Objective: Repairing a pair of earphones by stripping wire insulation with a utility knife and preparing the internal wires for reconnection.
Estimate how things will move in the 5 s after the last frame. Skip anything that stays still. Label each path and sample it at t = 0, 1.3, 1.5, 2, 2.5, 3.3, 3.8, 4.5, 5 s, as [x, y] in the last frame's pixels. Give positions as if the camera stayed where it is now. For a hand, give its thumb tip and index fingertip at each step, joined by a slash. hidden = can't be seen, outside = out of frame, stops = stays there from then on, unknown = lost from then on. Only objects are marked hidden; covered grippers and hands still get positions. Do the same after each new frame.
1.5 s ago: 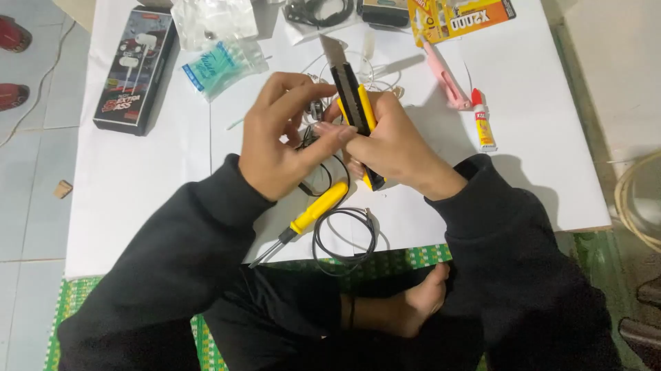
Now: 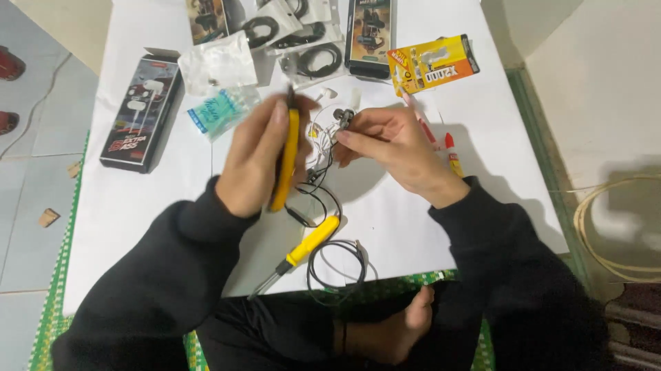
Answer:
yellow and black utility knife: [286, 153] [307, 181] [308, 183] [306, 179] [307, 182] [304, 185] stops
black wired earphones: [343, 117] [346, 157] [346, 157] [345, 159] [348, 164] [346, 166] [345, 169] [350, 174] [348, 175]
left hand: [281, 108]/[314, 106] [325, 193]/[342, 136] [326, 192]/[339, 136] [321, 188]/[341, 136] [322, 195]/[342, 142] [323, 197]/[343, 150] [323, 200]/[342, 152] [319, 198]/[344, 153] [315, 196]/[342, 155]
right hand: [344, 139]/[337, 140] [359, 176]/[334, 169] [356, 176]/[336, 175] [357, 178]/[339, 178] [362, 182]/[344, 183] [357, 184]/[344, 186] [357, 186]/[350, 188] [363, 192]/[352, 193] [360, 193]/[353, 200]

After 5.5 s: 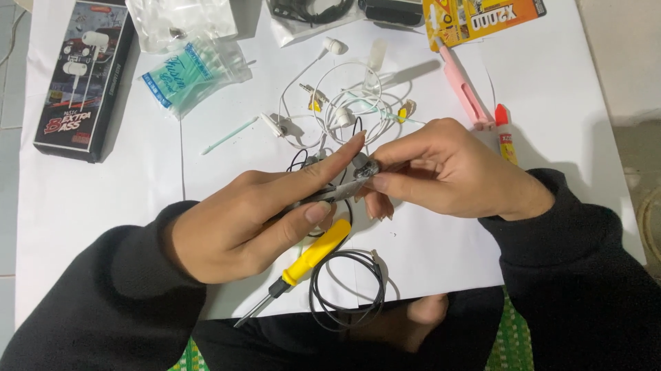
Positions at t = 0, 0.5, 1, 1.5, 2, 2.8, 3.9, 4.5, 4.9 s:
yellow and black utility knife: [316, 196] [310, 197] [304, 199] [304, 195] [302, 195] [303, 204] [302, 196] [302, 199] [310, 191]
black wired earphones: [366, 166] [367, 164] [362, 167] [357, 161] [359, 160] [367, 172] [359, 157] [355, 149] [357, 123]
left hand: [320, 209]/[358, 142] [326, 214]/[358, 139] [325, 219]/[362, 145] [321, 207]/[354, 138] [320, 207]/[353, 138] [321, 221]/[361, 161] [326, 211]/[360, 139] [335, 148]/[361, 131] [341, 123]/[348, 118]
right hand: [381, 192]/[369, 204] [380, 190]/[370, 202] [372, 189]/[370, 203] [368, 185]/[358, 192] [372, 188]/[353, 190] [384, 196]/[376, 213] [371, 186]/[368, 199] [376, 175]/[373, 191] [371, 145]/[358, 161]

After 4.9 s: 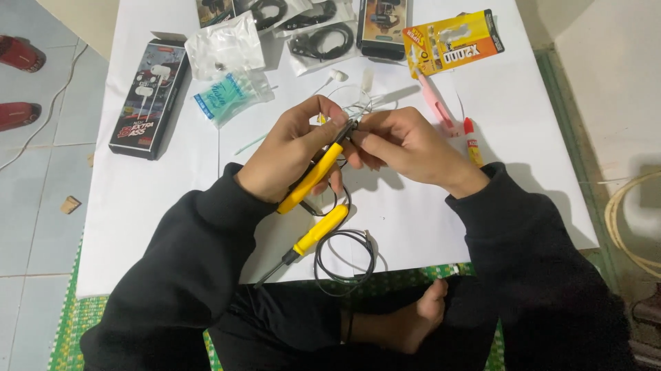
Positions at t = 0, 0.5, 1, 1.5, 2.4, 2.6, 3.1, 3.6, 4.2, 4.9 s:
yellow and black utility knife: [317, 171] [336, 141] [351, 123] [370, 147] [383, 139] [386, 138] [369, 161] stops
black wired earphones: [351, 126] [341, 98] [343, 97] [355, 131] [353, 131] [347, 121] [338, 116] stops
left hand: [339, 122]/[345, 122] [327, 93]/[336, 97] [330, 88]/[338, 104] [348, 126]/[352, 130] [343, 134]/[349, 141] [341, 125]/[342, 139] [335, 117]/[339, 132] [334, 120]/[336, 131] [334, 121]/[334, 126] [333, 119]/[331, 124]
right hand: [361, 143]/[352, 154] [354, 137]/[362, 145] [350, 125]/[359, 124] [368, 137]/[367, 116] [364, 140]/[363, 129] [367, 141]/[374, 132] [353, 167]/[361, 156] [352, 167]/[358, 168] [350, 160]/[354, 158] [351, 160]/[358, 163]

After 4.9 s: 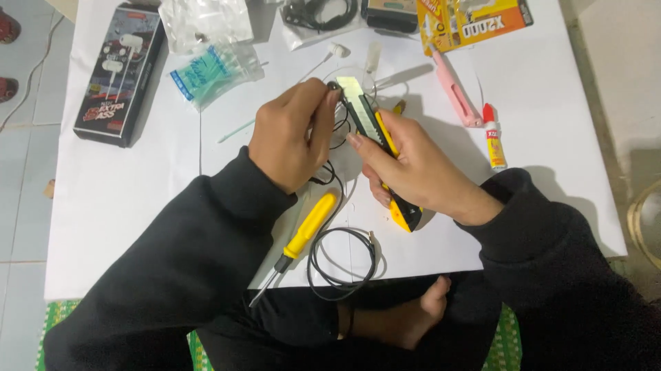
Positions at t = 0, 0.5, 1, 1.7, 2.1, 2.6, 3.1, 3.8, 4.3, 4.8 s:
left hand: [332, 97]/[330, 104] [333, 98]/[331, 107] [334, 93]/[332, 105] [335, 94]/[333, 107] [334, 98]/[332, 108] [337, 104]/[337, 110] [330, 88]/[326, 102] [330, 102]/[337, 116] stops
right hand: [353, 146]/[361, 149] [354, 146]/[363, 151] [351, 145]/[360, 151] [350, 144]/[359, 147] [349, 147]/[360, 150] [351, 145]/[358, 146] [349, 148]/[364, 152] [354, 136]/[356, 130] [350, 146]/[362, 147] [352, 148]/[362, 158]

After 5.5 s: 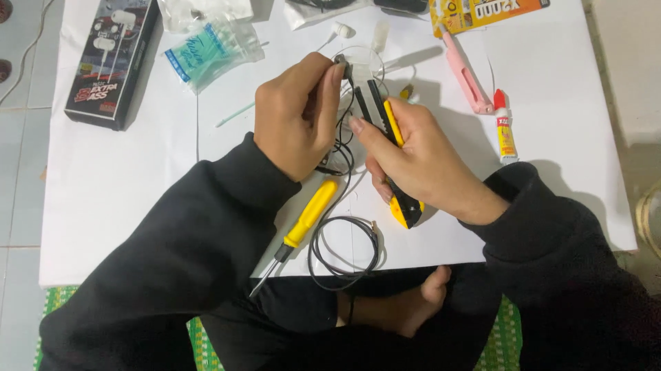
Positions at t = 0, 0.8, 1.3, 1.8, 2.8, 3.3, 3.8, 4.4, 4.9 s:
yellow and black utility knife: [385, 143] [385, 143] [388, 142] [388, 142] [387, 141] [388, 136] [389, 127] [385, 132] [383, 133]
left hand: [339, 72]/[339, 82] [334, 69]/[334, 82] [341, 81]/[341, 86] [335, 72]/[333, 86] [340, 79]/[336, 88] [340, 89]/[340, 91] [339, 82]/[344, 94] [339, 85]/[344, 96] [335, 74]/[338, 83]
right hand: [353, 132]/[369, 143] [353, 131]/[367, 142] [355, 129]/[367, 141] [353, 131]/[367, 141] [355, 130]/[367, 141] [354, 127]/[362, 135] [359, 120]/[363, 120] [356, 126]/[354, 121] [354, 130]/[365, 137]

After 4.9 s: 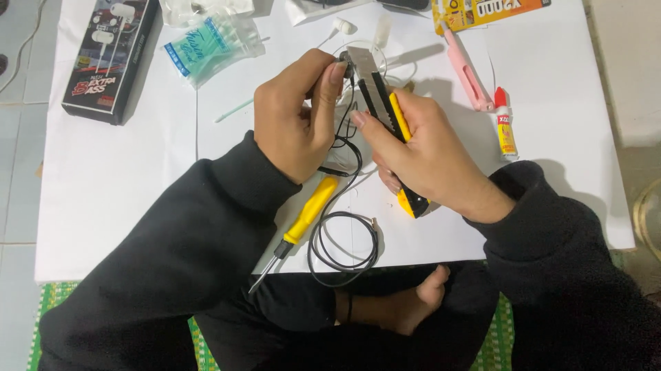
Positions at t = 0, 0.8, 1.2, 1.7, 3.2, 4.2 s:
black wired earphones: [346, 63] [347, 60] [347, 71] [350, 60] [354, 74] [346, 70]
left hand: [342, 68]/[344, 77] [343, 66]/[343, 79] [344, 80]/[344, 84] [346, 66]/[346, 77] [347, 84]/[342, 92] [337, 73]/[346, 92]

